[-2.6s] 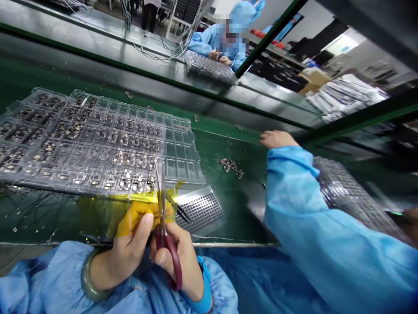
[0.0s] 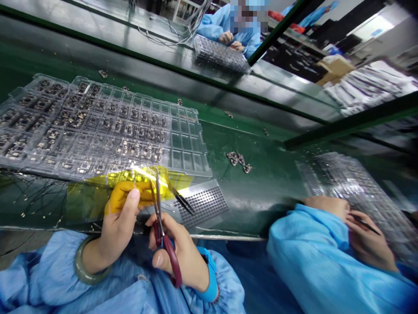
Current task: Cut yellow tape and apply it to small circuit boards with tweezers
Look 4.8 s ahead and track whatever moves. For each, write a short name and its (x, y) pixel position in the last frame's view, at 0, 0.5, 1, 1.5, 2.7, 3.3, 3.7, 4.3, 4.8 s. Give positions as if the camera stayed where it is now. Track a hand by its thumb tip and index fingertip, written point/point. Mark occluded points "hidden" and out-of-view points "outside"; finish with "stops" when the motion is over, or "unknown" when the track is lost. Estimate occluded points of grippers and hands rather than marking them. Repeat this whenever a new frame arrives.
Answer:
red-handled scissors: (161, 230) (160, 225) (161, 223) (161, 221) (168, 220) (166, 218) (165, 218) (168, 219) (165, 231)
yellow tape sheet: (119, 194) (119, 191) (117, 198) (118, 198) (123, 205) (124, 205) (124, 206) (125, 201) (114, 186)
left hand: (135, 189)/(140, 186) (136, 187)/(141, 186) (136, 194)/(141, 193) (139, 196)/(144, 195) (150, 202)/(155, 202) (149, 204)/(156, 203) (149, 203)/(155, 203) (131, 205)/(147, 204) (129, 185)/(139, 183)
right hand: (153, 266)/(147, 228) (142, 263)/(148, 232) (151, 258)/(149, 230) (149, 259)/(149, 231) (159, 254)/(153, 225) (159, 250)/(151, 228) (156, 251)/(150, 231) (161, 250)/(155, 231) (162, 276)/(149, 229)

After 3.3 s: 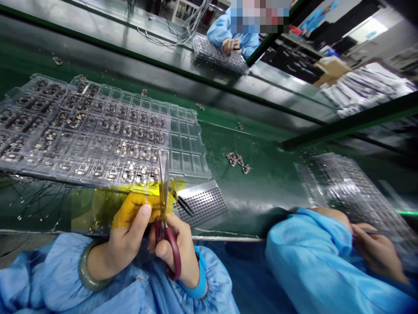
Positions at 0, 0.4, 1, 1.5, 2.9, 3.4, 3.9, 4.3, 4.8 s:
red-handled scissors: (165, 220) (164, 220) (167, 221) (164, 234) (158, 229) (159, 225) (159, 222) (160, 220) (162, 218)
yellow tape sheet: (122, 208) (122, 208) (123, 203) (112, 188) hidden (113, 194) (115, 195) (117, 196) (120, 198)
left hand: (147, 206)/(155, 205) (148, 205)/(154, 204) (129, 207)/(146, 206) (128, 187)/(138, 185) unknown
right hand: (158, 254)/(149, 230) (155, 255)/(149, 233) (160, 254)/(154, 233) (160, 280)/(147, 231) (139, 263)/(143, 232) (147, 266)/(145, 228) (147, 266)/(145, 228) (141, 264)/(144, 227) (148, 254)/(146, 224)

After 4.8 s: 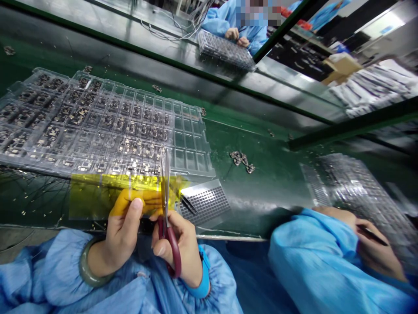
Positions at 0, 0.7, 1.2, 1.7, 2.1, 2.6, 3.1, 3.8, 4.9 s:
red-handled scissors: (166, 217) (165, 217) (171, 219) (161, 233) (159, 229) (158, 226) (159, 226) (162, 222) (163, 219)
yellow tape sheet: (123, 196) (124, 198) (129, 196) (124, 192) (120, 188) (119, 189) (122, 192) (125, 197) (129, 202)
left hand: (137, 199)/(146, 198) (137, 201)/(153, 200) (136, 197)/(141, 210) unknown
right hand: (153, 253)/(149, 223) (152, 249)/(151, 229) (165, 258)/(152, 225) (154, 279)/(145, 227) (149, 270)/(143, 224) (139, 268)/(145, 227) (140, 265)/(143, 228) (151, 264)/(144, 226) (147, 256)/(149, 228)

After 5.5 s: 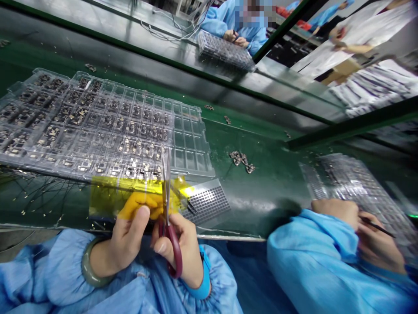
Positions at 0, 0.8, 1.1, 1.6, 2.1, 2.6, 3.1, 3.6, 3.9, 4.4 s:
red-handled scissors: (167, 218) (163, 233) (159, 230) (158, 226) (160, 225) (160, 220) (162, 216) (165, 215) stops
yellow tape sheet: (132, 199) (128, 186) (129, 188) (128, 187) (129, 187) (132, 191) (134, 193) (139, 197) stops
left hand: (144, 209)/(157, 208) (134, 184)/(140, 182) (136, 186)/(143, 184) (135, 184)/(142, 181) (136, 186)/(143, 185) (139, 191)/(146, 195) (142, 195)/(148, 198) (148, 198)/(156, 198) stops
right hand: (151, 251)/(158, 237) (154, 277)/(147, 226) (147, 271)/(144, 225) (145, 261)/(145, 224) (142, 262)/(147, 226) (146, 253)/(147, 224) (149, 250)/(148, 220) (148, 249)/(151, 223) (143, 248)/(155, 229) (153, 238)/(157, 230)

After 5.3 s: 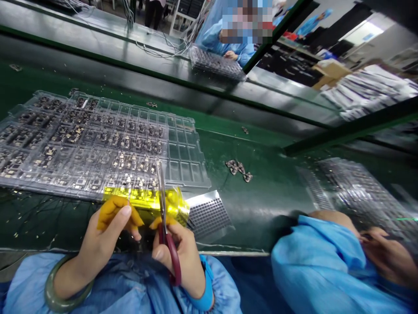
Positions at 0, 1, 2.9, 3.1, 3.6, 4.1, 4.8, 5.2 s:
red-handled scissors: (165, 226) (155, 244) (153, 232) (153, 228) (155, 228) stops
yellow tape sheet: (140, 205) (130, 197) hidden (135, 204) (139, 209) (141, 209) (142, 211) (139, 214)
left hand: (130, 205)/(132, 212) (124, 194)/(130, 193) unknown
right hand: (149, 258)/(153, 238) (146, 293)/(140, 242) (136, 273)/(140, 235) (138, 268)/(140, 236) (142, 266)/(145, 241) (135, 265)/(148, 241) (141, 263)/(151, 249) (141, 268)/(152, 251)

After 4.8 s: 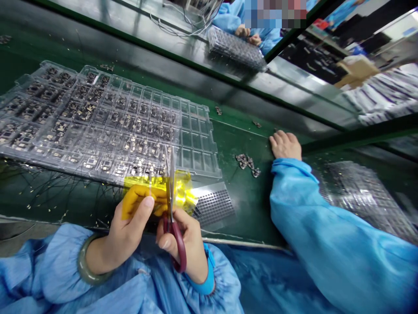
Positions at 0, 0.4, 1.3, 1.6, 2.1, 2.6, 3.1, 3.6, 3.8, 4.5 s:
red-handled scissors: (171, 213) (171, 215) (164, 232) (160, 236) (162, 229) (161, 226) (162, 224) (166, 221) (167, 219) (168, 215)
yellow tape sheet: (155, 195) (152, 199) (144, 180) (143, 179) (146, 183) (145, 183) (144, 183) (149, 189) (152, 195) (153, 196)
left hand: (150, 197)/(151, 196) (134, 194)/(144, 195) (132, 175)/(137, 174) (131, 173)/(136, 175) (136, 177)/(141, 181) (134, 177)/(141, 179) (134, 180)/(142, 180) (141, 185)/(149, 184) (145, 189)/(152, 189) (147, 193)/(153, 195)
right hand: (159, 245)/(162, 232) (158, 250)/(163, 234) (157, 293)/(149, 228) (147, 299)/(147, 228) (151, 276)/(147, 223) (151, 268)/(149, 226) (149, 265)/(151, 229) (153, 263)/(152, 227) (155, 262)/(151, 223) (159, 256)/(154, 225)

